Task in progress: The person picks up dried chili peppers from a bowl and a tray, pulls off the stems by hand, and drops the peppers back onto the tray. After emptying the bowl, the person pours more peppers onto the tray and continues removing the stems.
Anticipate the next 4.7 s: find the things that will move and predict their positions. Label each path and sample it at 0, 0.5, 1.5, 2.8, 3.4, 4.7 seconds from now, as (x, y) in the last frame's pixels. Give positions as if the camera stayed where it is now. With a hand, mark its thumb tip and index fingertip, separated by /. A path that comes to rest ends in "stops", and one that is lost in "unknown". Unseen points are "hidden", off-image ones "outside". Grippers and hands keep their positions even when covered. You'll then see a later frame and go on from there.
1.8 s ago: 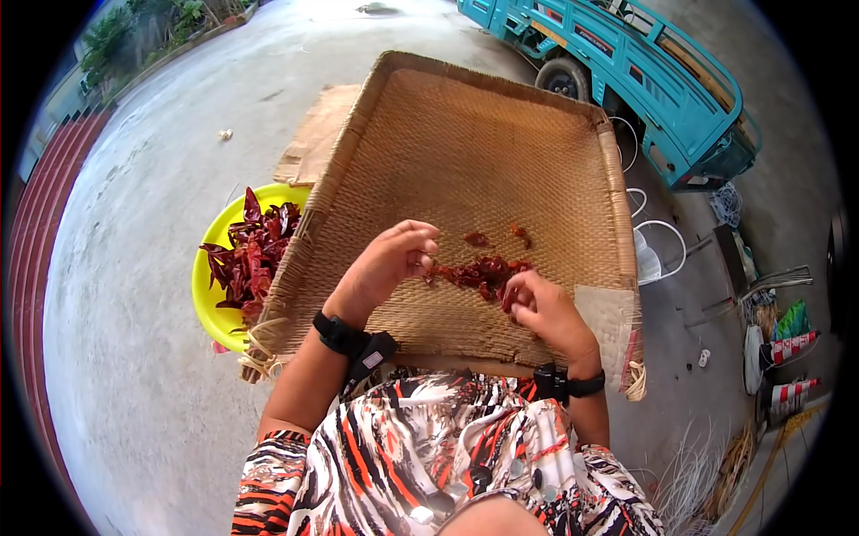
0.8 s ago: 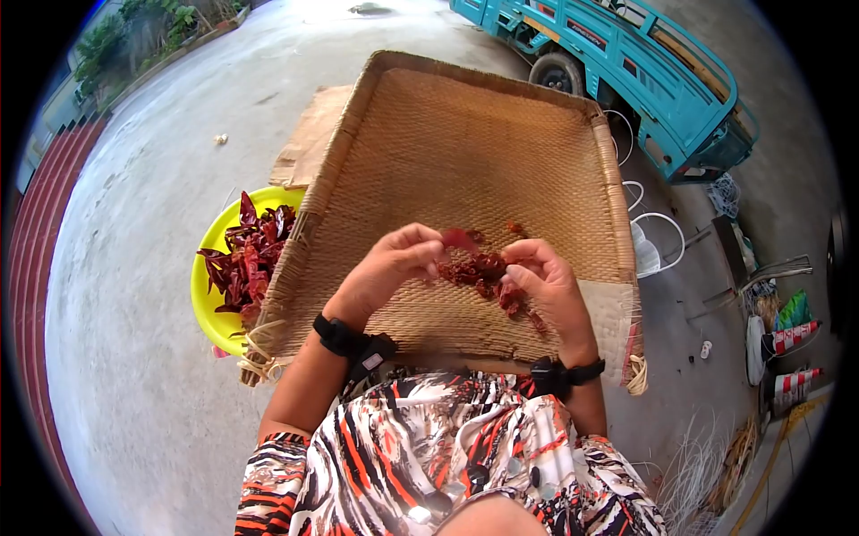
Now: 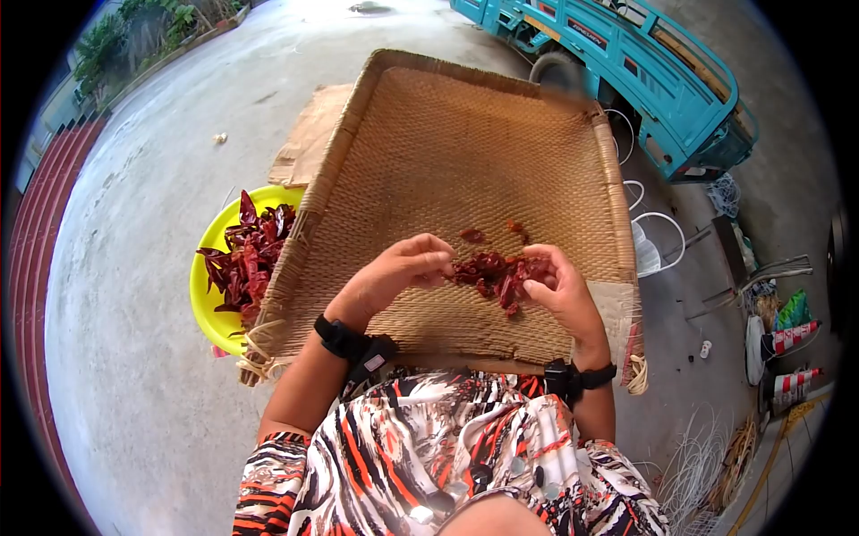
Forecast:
dried red chili pepper: (534, 268) (466, 272) hidden hidden hidden hidden
dried red chili pepper: hidden hidden (527, 275) (276, 192) hidden hidden
left hand: (445, 252)/(453, 256) (459, 276)/(460, 284) (358, 209)/(363, 202) (302, 196)/(325, 179) (430, 241)/(436, 239) (373, 207)/(387, 210)
right hand: (528, 278)/(526, 258) (476, 268)/(476, 265) (537, 284)/(542, 274) (532, 265)/(538, 251) (509, 265)/(514, 257) (522, 287)/(524, 276)

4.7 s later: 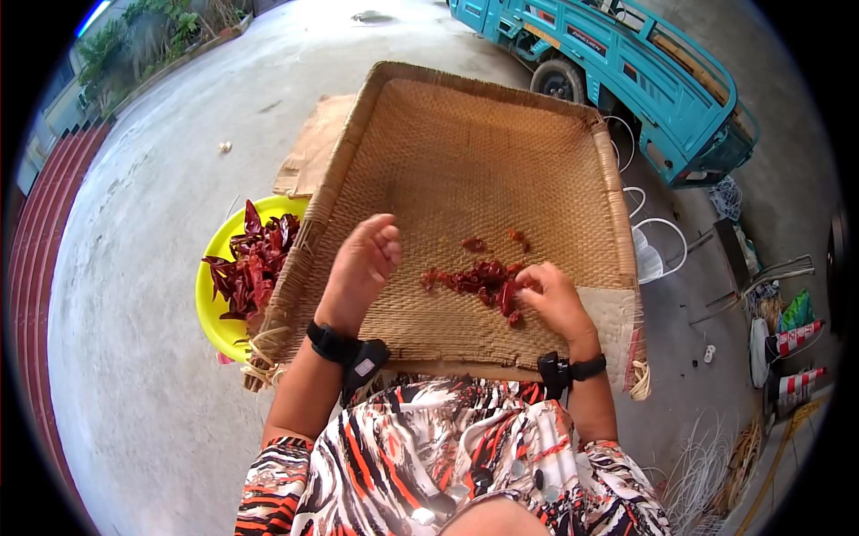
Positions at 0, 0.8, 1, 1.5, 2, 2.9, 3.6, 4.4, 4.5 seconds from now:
dried red chili pepper: (518, 285) (464, 250) (371, 188) hidden hidden hidden hidden hidden hidden
dried red chili pepper: hidden hidden (510, 295) (504, 285) (486, 261) hidden hidden hidden hidden
dried red chili pepper: hidden hidden hidden hidden hidden (499, 272) (482, 273) (314, 188) hidden
left hand: (376, 217)/(389, 220) (444, 254)/(449, 262) (367, 205)/(377, 208) (391, 225)/(397, 221) (474, 280)/(467, 279) (376, 186)/(388, 182) (479, 269)/(477, 270) (314, 196)/(347, 175) (298, 201)/(332, 176)
right hand: (523, 295)/(525, 284) (488, 261)/(483, 257) (522, 269)/(518, 261) (513, 287)/(508, 278) (482, 271)/(480, 267) (499, 281)/(498, 261) (481, 281)/(494, 273) (515, 253)/(506, 248) (507, 254)/(502, 251)

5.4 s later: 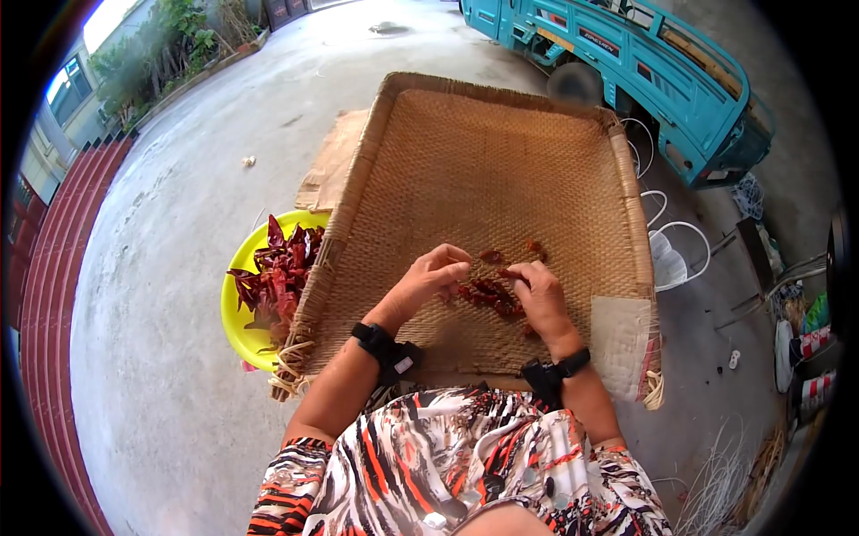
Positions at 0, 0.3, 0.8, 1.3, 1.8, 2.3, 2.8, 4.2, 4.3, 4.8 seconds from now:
dried red chili pepper: (511, 275) (485, 283) (483, 294) (301, 224) hidden hidden hidden hidden hidden hidden
short dark red chili pepper: (491, 256) (491, 256) (491, 256) (491, 256) (490, 257) (479, 263) (465, 270) hidden hidden hidden
dried red chili pepper: hidden hidden hidden hidden hidden hidden hidden (485, 287) (485, 285) (455, 278)
left hand: (465, 264)/(468, 262) (478, 285)/(482, 281) (473, 281)/(476, 287) (327, 214)/(343, 203) (387, 226)/(402, 228) (438, 247)/(443, 250) (450, 259)/(470, 262) (344, 212)/(355, 209) (393, 221)/(402, 219) (452, 272)/(452, 281)
right hand: (514, 282)/(512, 270) (486, 292)/(487, 285) (479, 303)/(479, 296) (528, 265)/(530, 254) (497, 256)/(506, 245) (485, 265)/(486, 261) (458, 277)/(456, 264) (486, 291)/(485, 280) (485, 287)/(485, 277) (459, 282)/(461, 271)

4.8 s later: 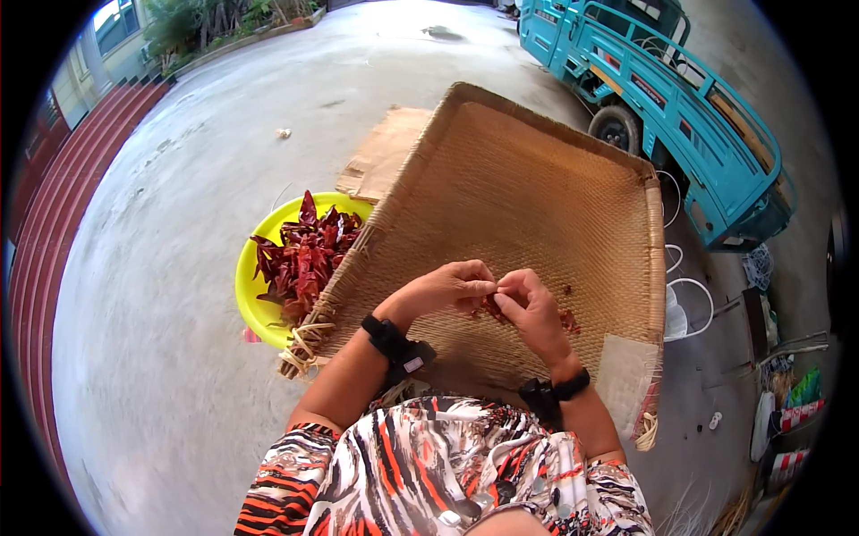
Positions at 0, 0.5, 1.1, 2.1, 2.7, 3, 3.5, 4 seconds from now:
dried red chili pepper: (494, 291) (366, 191) hidden hidden hidden hidden hidden hidden
slender dark chili pepper: hidden (525, 309) (520, 305) (374, 217) (447, 249) stops
dried red chili pepper: hidden hidden hidden hidden (507, 297) (502, 282) (461, 221) hidden
left hand: (493, 285)/(488, 294) (356, 198)/(377, 198) (487, 273)/(485, 272) (357, 205)/(381, 202) (417, 217)/(414, 211) (500, 287)/(500, 286) (453, 220)/(467, 231) (387, 203)/(394, 200)
right hand: (498, 296)/(501, 285) (547, 280)/(545, 272) (528, 308)/(529, 303) (513, 323)/(510, 314) (512, 303)/(514, 298) (512, 284)/(509, 281) (504, 288)/(501, 287) (495, 313)/(500, 302)

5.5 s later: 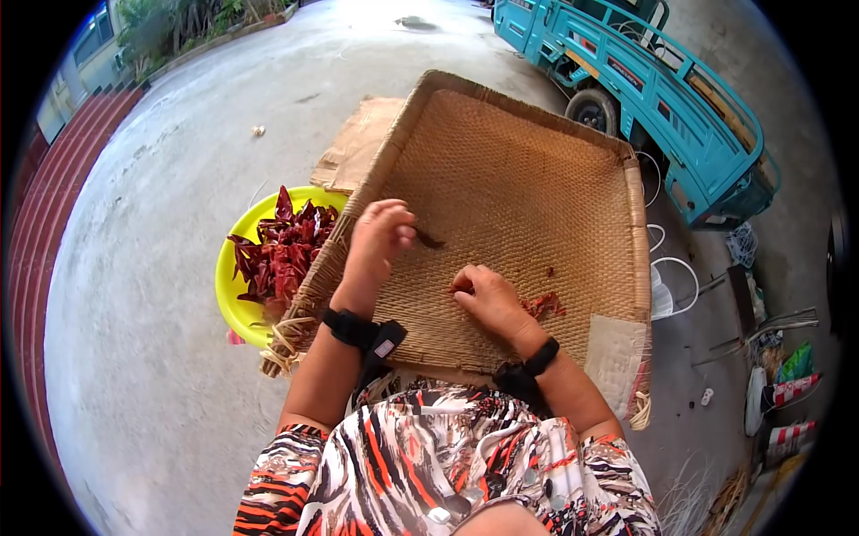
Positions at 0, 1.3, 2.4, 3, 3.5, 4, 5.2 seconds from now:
slender dark chili pepper: (428, 239) (428, 239) (428, 239) (464, 240) (411, 196) hidden hidden
dried red chili pepper: hidden hidden hidden hidden (519, 318) (519, 315) (472, 278)
left hand: (400, 208)/(400, 202) (455, 268)/(448, 263) (336, 189)/(321, 181) (455, 243)/(456, 249) (402, 199)/(409, 197) (303, 194)/(276, 195) (468, 265)/(467, 271)
right hand: (457, 296)/(460, 286) (467, 273)/(467, 265) (438, 269)/(433, 246) (482, 237)/(477, 234) (527, 253)/(522, 248) (521, 323)/(522, 308) (477, 271)/(470, 270)

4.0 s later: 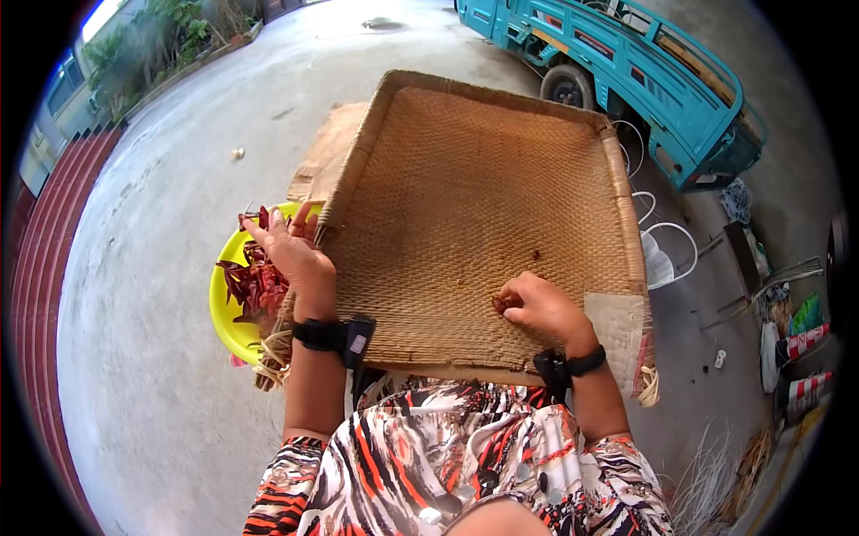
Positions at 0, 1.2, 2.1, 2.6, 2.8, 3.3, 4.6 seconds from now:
dried red chili pepper: (505, 303) (445, 273) (452, 259) (347, 192) hidden hidden hidden
dried red chili pepper: hidden hidden hidden hidden (520, 298) (515, 298) (420, 223)
left hand: (273, 213)/(250, 217) (439, 260)/(442, 267) (448, 260)/(448, 258) (330, 197)/(347, 185) (264, 215)/(285, 184) (391, 222)/(401, 219) (399, 219)/(412, 220)
right hand: (509, 311)/(509, 296) (452, 264)/(445, 264) (462, 250)/(458, 245) (498, 245)/(494, 235) (539, 250)/(539, 242) (534, 292)/(524, 283) (488, 269)/(491, 245)

